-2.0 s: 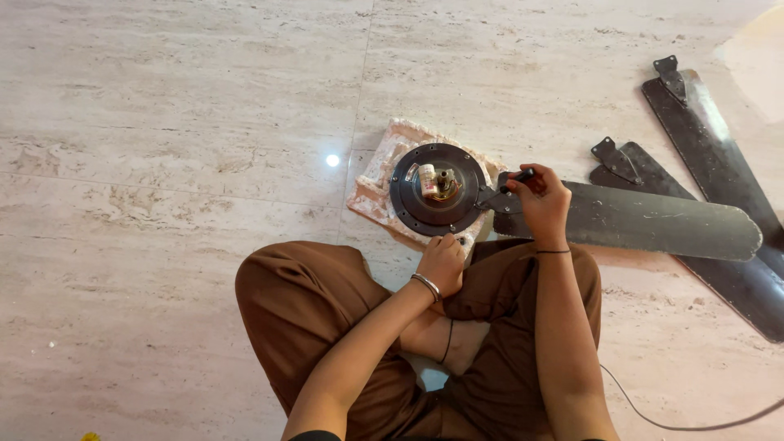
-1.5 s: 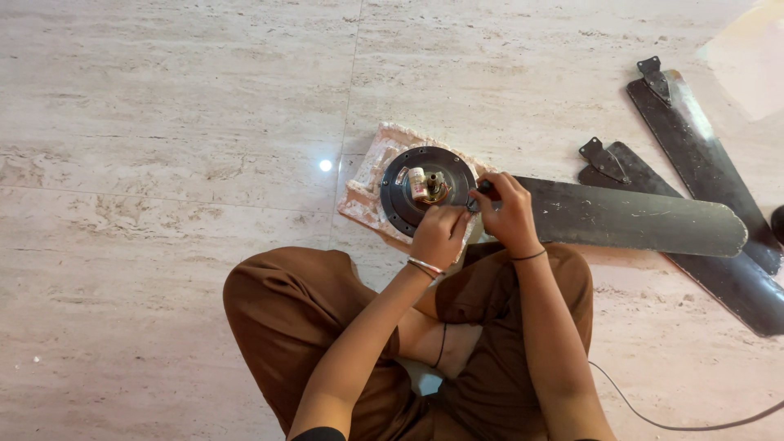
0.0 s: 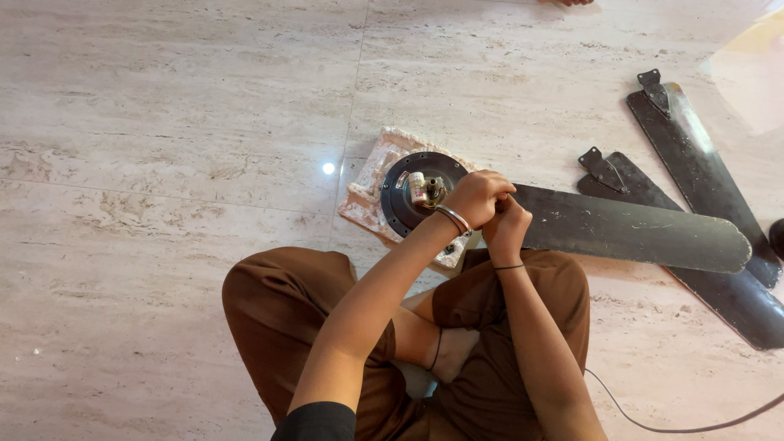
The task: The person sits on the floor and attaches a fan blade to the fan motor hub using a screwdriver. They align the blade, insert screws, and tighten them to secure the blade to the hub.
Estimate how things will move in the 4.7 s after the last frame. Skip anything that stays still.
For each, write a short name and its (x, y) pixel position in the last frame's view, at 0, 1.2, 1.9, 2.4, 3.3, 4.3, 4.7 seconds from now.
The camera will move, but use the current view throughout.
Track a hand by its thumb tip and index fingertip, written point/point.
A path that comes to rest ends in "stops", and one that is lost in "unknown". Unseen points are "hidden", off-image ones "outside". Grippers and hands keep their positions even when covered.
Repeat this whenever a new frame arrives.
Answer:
left hand: (501, 193)/(512, 189) (500, 191)/(482, 191) (498, 197)/(483, 182) (496, 191)/(483, 193) (500, 199)/(487, 195) (519, 174)/(496, 205) (509, 165)/(498, 199)
right hand: (488, 198)/(490, 199) (493, 197)/(491, 202) (488, 202)/(492, 206) (486, 203)/(487, 202) (487, 201)/(490, 207) (485, 213)/(486, 215) (481, 210)/(481, 212)

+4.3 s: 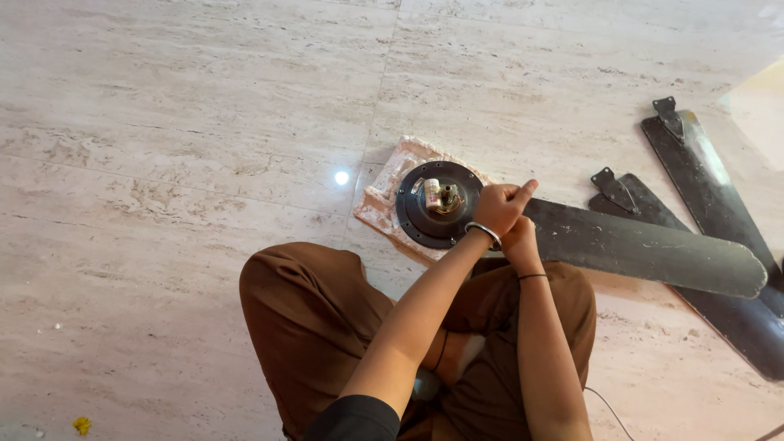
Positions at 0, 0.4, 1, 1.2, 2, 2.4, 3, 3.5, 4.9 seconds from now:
left hand: (534, 183)/(510, 213) (525, 174)/(512, 206) (518, 175)/(513, 186) (520, 176)/(513, 191) (526, 172)/(511, 190) (535, 186)/(523, 202) (545, 195)/(523, 210) (531, 191)/(534, 164) (515, 180)/(521, 185)
right hand: (497, 221)/(498, 223) (493, 218)/(493, 220) (491, 217)/(495, 216) (494, 217)/(496, 215) (490, 210)/(492, 215) (492, 219)/(490, 217) (495, 207)/(496, 206) (489, 215)/(486, 210) (507, 225)/(499, 207)

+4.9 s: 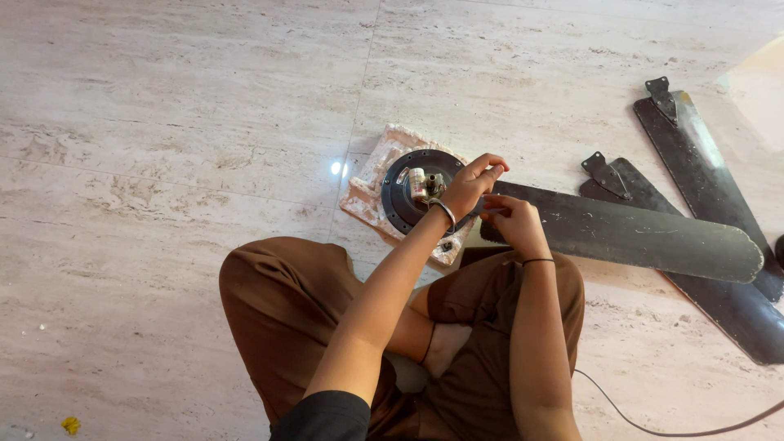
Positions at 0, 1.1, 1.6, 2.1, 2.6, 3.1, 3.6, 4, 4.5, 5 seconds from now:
black-handled screwdriver: (486, 187) (496, 183) (509, 187) (489, 204) (536, 204) (526, 198) (526, 199) (528, 199) (526, 199) (520, 198)
black fan blade: (627, 234) (625, 208) (617, 209) (617, 209) (617, 209) (617, 209) (617, 209) (607, 191) (609, 190) (612, 232)
left hand: (499, 169)/(506, 173) (514, 175)/(513, 183) (530, 187)/(529, 193) (494, 219)/(490, 189) (370, 236)/(371, 221) (391, 235)/(391, 231) (398, 241)/(398, 239) (421, 259)/(422, 252) (454, 261)/(452, 262) (435, 278)/(440, 272)
right hand: (493, 215)/(485, 197) (584, 224)/(609, 215) (539, 217)/(558, 204) (491, 216)/(484, 197) (544, 183)/(539, 190) (531, 182)/(529, 190) (530, 185)/(525, 192) (536, 185)/(530, 192) (530, 186)/(526, 193) (522, 189)/(522, 188)

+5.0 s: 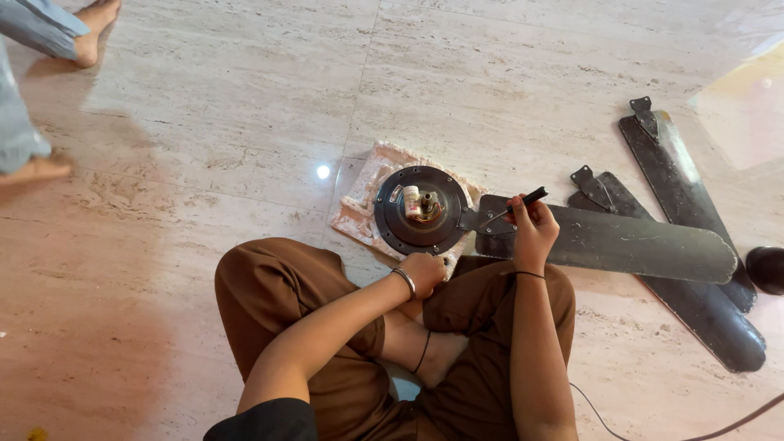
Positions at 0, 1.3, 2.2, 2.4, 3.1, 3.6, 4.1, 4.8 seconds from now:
black-handled screwdriver: (517, 206) (490, 192) (484, 192) (483, 193) (492, 191) (494, 195) (490, 192) (480, 195)
left hand: (429, 284)/(434, 278) (432, 275)/(436, 272) (438, 272)/(442, 267) (452, 246)/(452, 242) (494, 194)/(488, 190) (497, 198)/(493, 188) (503, 179)/(489, 176) (435, 137)/(481, 179)
right hand: (519, 197)/(518, 196) (487, 191)/(491, 189) (478, 191)/(488, 191) (472, 192)/(487, 200) (489, 201)/(490, 190) (485, 199)/(492, 190) (490, 197)/(488, 185) (485, 206)/(479, 188)

